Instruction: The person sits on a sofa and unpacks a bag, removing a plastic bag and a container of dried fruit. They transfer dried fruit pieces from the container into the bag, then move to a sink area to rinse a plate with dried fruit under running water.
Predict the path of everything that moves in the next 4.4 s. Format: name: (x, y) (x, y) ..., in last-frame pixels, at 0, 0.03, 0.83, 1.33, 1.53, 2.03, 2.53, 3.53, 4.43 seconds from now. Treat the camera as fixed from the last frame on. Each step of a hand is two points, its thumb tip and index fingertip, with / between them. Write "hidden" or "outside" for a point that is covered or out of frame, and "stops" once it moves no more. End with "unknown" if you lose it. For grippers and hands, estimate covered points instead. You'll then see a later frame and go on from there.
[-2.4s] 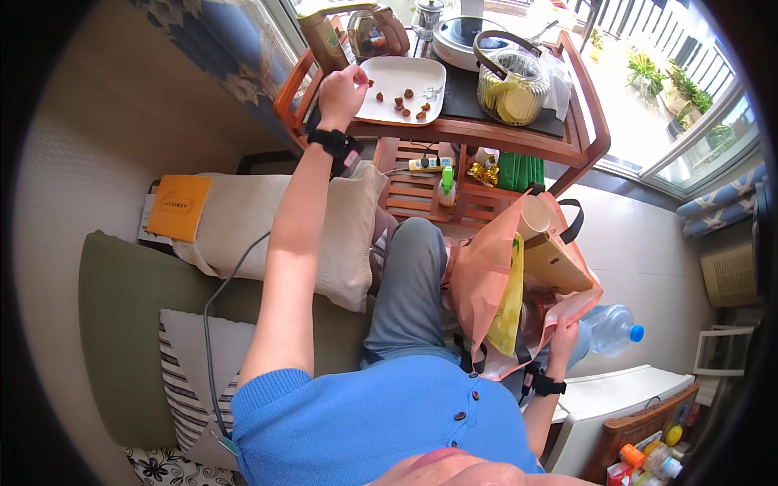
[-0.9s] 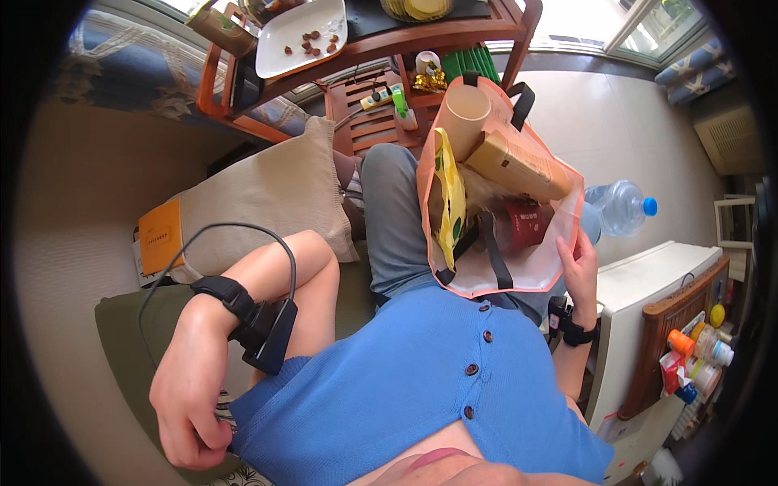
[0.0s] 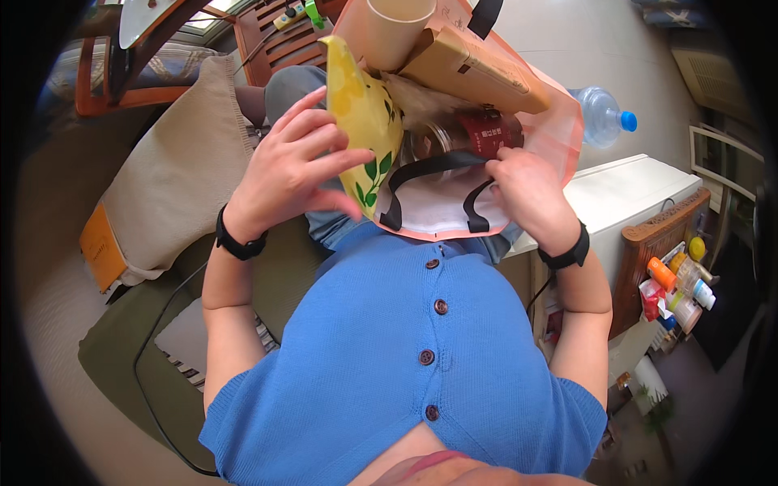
pink tote bag: (459, 128) (461, 130) (438, 129) (450, 119) (433, 117) (452, 123) stops
yellow leaf-print pouch: (365, 128) (369, 127) (338, 135) (347, 126) (333, 113) (370, 146) (365, 141) (361, 141) (349, 88)
clear jar with red label: (468, 137) (468, 137) (484, 144) (481, 144) (518, 118) (496, 153) hidden hidden hidden
clear round jar lid: hidden hidden hidden hidden (520, 117) (496, 151) hidden hidden hidden
thin plastic bag of seeds: (419, 103) (419, 103) (419, 103) (419, 103) (419, 103) (419, 103) (407, 120) (446, 167) (512, 195)
left hand: (360, 206)/(355, 160) (358, 211)/(362, 163) (352, 214)/(328, 200) (375, 227)/(352, 193) (385, 201)/(380, 154) (362, 111)/(350, 60) (361, 131)/(322, 102) (336, 129)/(328, 114) (454, 105)/(466, 62)
right hand: (496, 191)/(490, 179) (505, 189)/(497, 177) (460, 179)/(424, 154) (468, 186)/(442, 165) (518, 166)/(523, 84) (502, 193)/(494, 125) (421, 128)/(410, 115) (424, 121)/(422, 114) (481, 124)/(468, 78)

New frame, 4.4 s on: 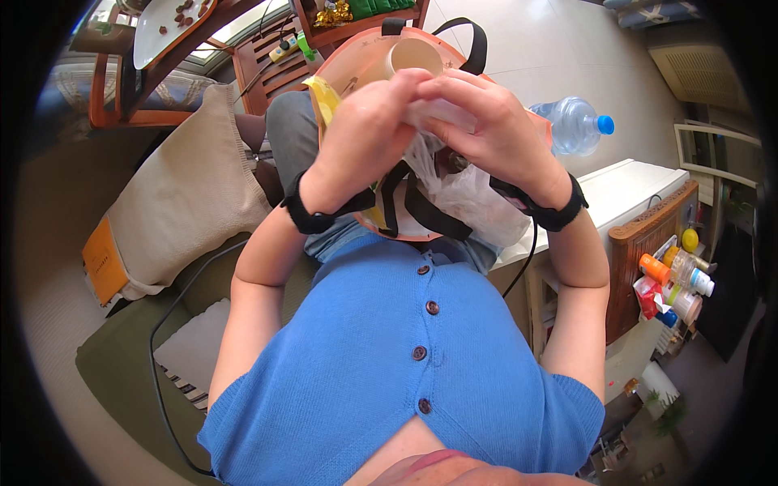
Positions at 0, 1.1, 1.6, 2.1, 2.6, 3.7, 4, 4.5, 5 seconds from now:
thin plastic bag of seeds: (462, 182) (482, 149) (530, 155) (535, 160) (527, 152) (417, 134) (405, 128) (397, 125) (394, 120)
left hand: (416, 117)/(421, 78) (434, 136)/(450, 92) (490, 144)/(485, 133) (493, 146)/(507, 132) (450, 143)/(476, 126) (358, 169)/(355, 156) (360, 150)/(361, 133) (357, 136)/(372, 110) (353, 135)/(368, 112)
right hand: (438, 129)/(421, 91) (497, 158)/(500, 119) (545, 167)/(549, 156) (563, 171)/(570, 176) (585, 182)/(588, 183) (437, 150)/(422, 95) (435, 141)/(418, 114) (408, 119)/(403, 112) (407, 124)/(402, 120)

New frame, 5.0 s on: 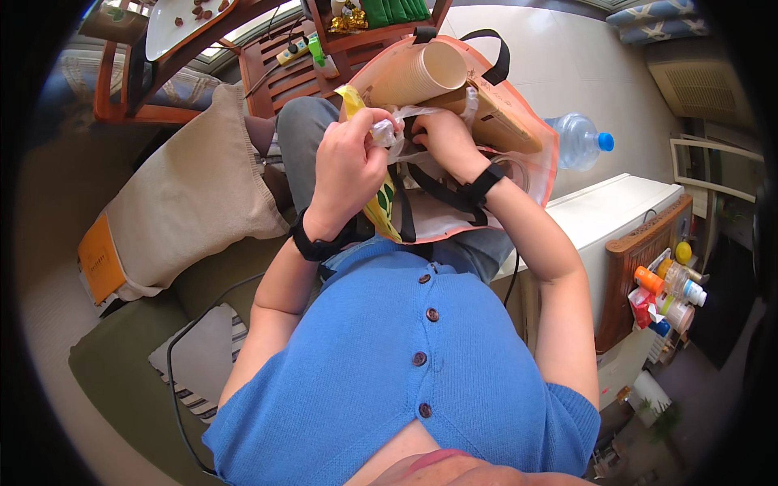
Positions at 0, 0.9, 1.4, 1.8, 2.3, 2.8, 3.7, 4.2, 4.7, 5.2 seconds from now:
thin plastic bag of seeds: (411, 134) (442, 133) (450, 132) (448, 128) (439, 133) (451, 128) (424, 139) (450, 149) (446, 144) (439, 148)
left hand: (373, 146)/(389, 125) (405, 143)/(415, 127) (423, 147)/(434, 131) (423, 146)/(433, 130) (413, 125)/(412, 117) (419, 126)/(426, 130) (395, 120)/(407, 125) (409, 130)/(419, 137) (429, 142)/(423, 148) (408, 128)/(417, 128)
right hand: (418, 137)/(414, 132) outside outside outside (363, 15)/(352, 18) (425, 135)/(425, 136) (444, 145)/(440, 138) outside outside (433, 53)/(420, 55)

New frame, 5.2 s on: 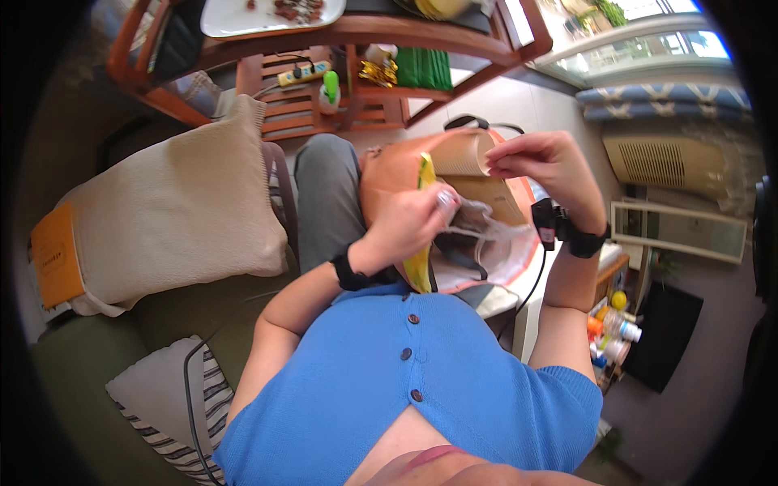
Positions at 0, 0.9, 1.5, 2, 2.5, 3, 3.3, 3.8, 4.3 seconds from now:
thin plastic bag of seeds: (472, 225) (484, 222) (486, 229) (490, 229) (585, 270) (557, 259) (552, 232) (513, 232) (512, 235)
left hand: (451, 205)/(453, 204) (475, 212)/(474, 214) (472, 228)/(463, 221) (463, 232)/(472, 234) (595, 205)/(617, 224) (516, 213)/(512, 204) (552, 213)/(544, 195) (509, 197)/(533, 203) (515, 215)/(507, 215)
right hand: (498, 155)/(485, 152) (499, 227)/(498, 214) (479, 241)/(499, 216) (494, 225)/(501, 212) (632, 257)/(638, 244) (635, 230)/(636, 217) (606, 213)/(600, 205) (533, 212)/(534, 178) (515, 245)/(522, 247)

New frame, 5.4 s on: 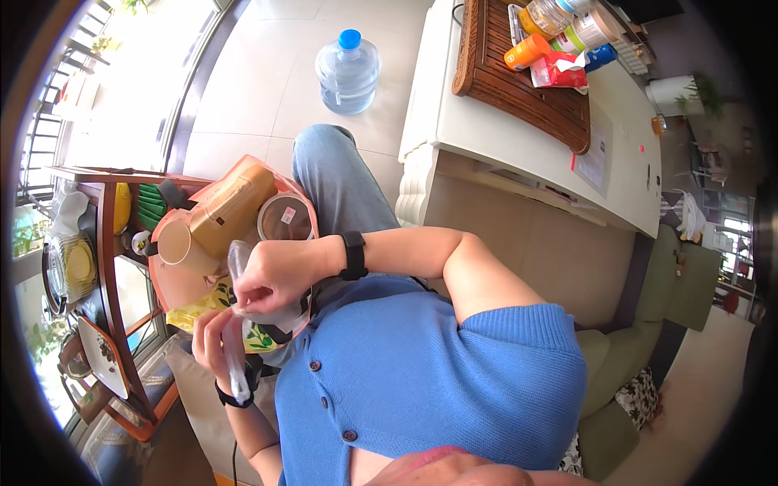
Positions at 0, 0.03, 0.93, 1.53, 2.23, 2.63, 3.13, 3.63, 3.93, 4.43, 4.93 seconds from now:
clear jar with red label: (284, 222) (284, 222) (284, 222) (284, 222) (289, 224) (310, 230) (307, 185) (308, 193) (237, 286) (253, 311) (248, 305)
clear round jar lid: (286, 220) (286, 220) (286, 220) (286, 220) (292, 220) (318, 226) (327, 115) (334, 134) (235, 289) (277, 328) (278, 315)
thin plastic bag of seeds: (243, 298) (244, 298) (209, 304) (244, 278) (280, 282) stops
stack of paper cups: (182, 245) (182, 245) (182, 245) (182, 245) (182, 245) (201, 260) (201, 253) (203, 251) (190, 246) stops
left hand: (236, 313)/(228, 311) (239, 315)/(230, 312) (196, 326)/(157, 301) (250, 359)/(227, 328) (271, 326)/(246, 317) (254, 290)/(231, 269) (247, 294)/(218, 274) (245, 303)/(214, 280) (274, 303)/(180, 296) (259, 313)/(197, 294) (271, 321)/(215, 295)
right hand: (253, 310)/(256, 303) (256, 311)/(261, 302) (222, 292)/(204, 293) (289, 298)/(284, 290) (315, 242)/(268, 207) (338, 243)/(288, 209) (321, 152)/(314, 63) (311, 138)/(319, 97) (255, 323)/(213, 240) (295, 368)/(252, 346) (298, 377)/(255, 303)

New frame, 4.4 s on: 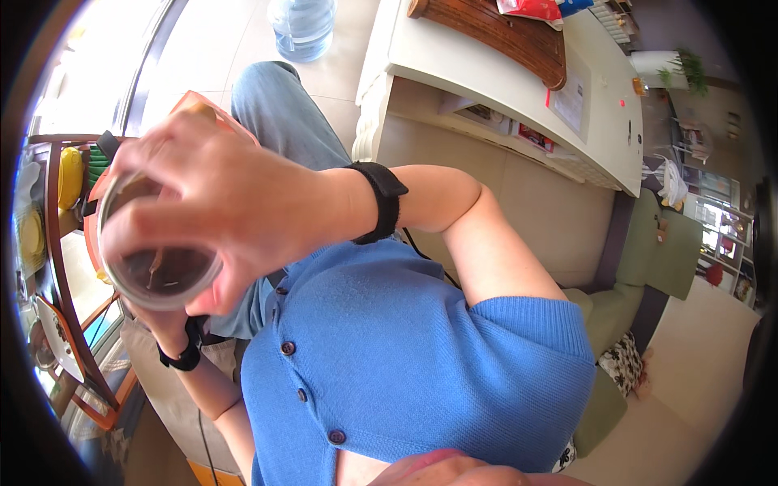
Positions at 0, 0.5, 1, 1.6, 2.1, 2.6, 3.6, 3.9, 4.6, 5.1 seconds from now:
clear jar with red label: (160, 243) (166, 244) (168, 244) (168, 255) (224, 260) (174, 287) (129, 167) (140, 226) (160, 293) (147, 270)
clear round jar lid: (158, 243) (183, 243) (261, 98) (414, 45) hidden hidden hidden hidden hidden hidden
large brown dried slice: hidden hidden hidden hidden hidden hidden hidden (137, 119) (125, 332) (91, 270)
left hand: (183, 258)/(118, 237) (203, 271)/(140, 240) (201, 301)/(116, 240) (189, 285)/(122, 247) (198, 284)/(131, 273) (163, 286)/(114, 327) (131, 241)/(88, 201) (129, 330)/(104, 248) (177, 387)/(123, 312) (176, 375)/(134, 302)
right hand: (190, 307)/(117, 257) (208, 326)/(159, 230) (252, 180)/(218, 92) (391, 51)/(425, 49) (392, 36)/(421, 15) (285, 239)/(258, 267) (174, 39)/(185, 22) (127, 211)/(91, 158) (142, 312)/(88, 331) (109, 277)/(78, 262)

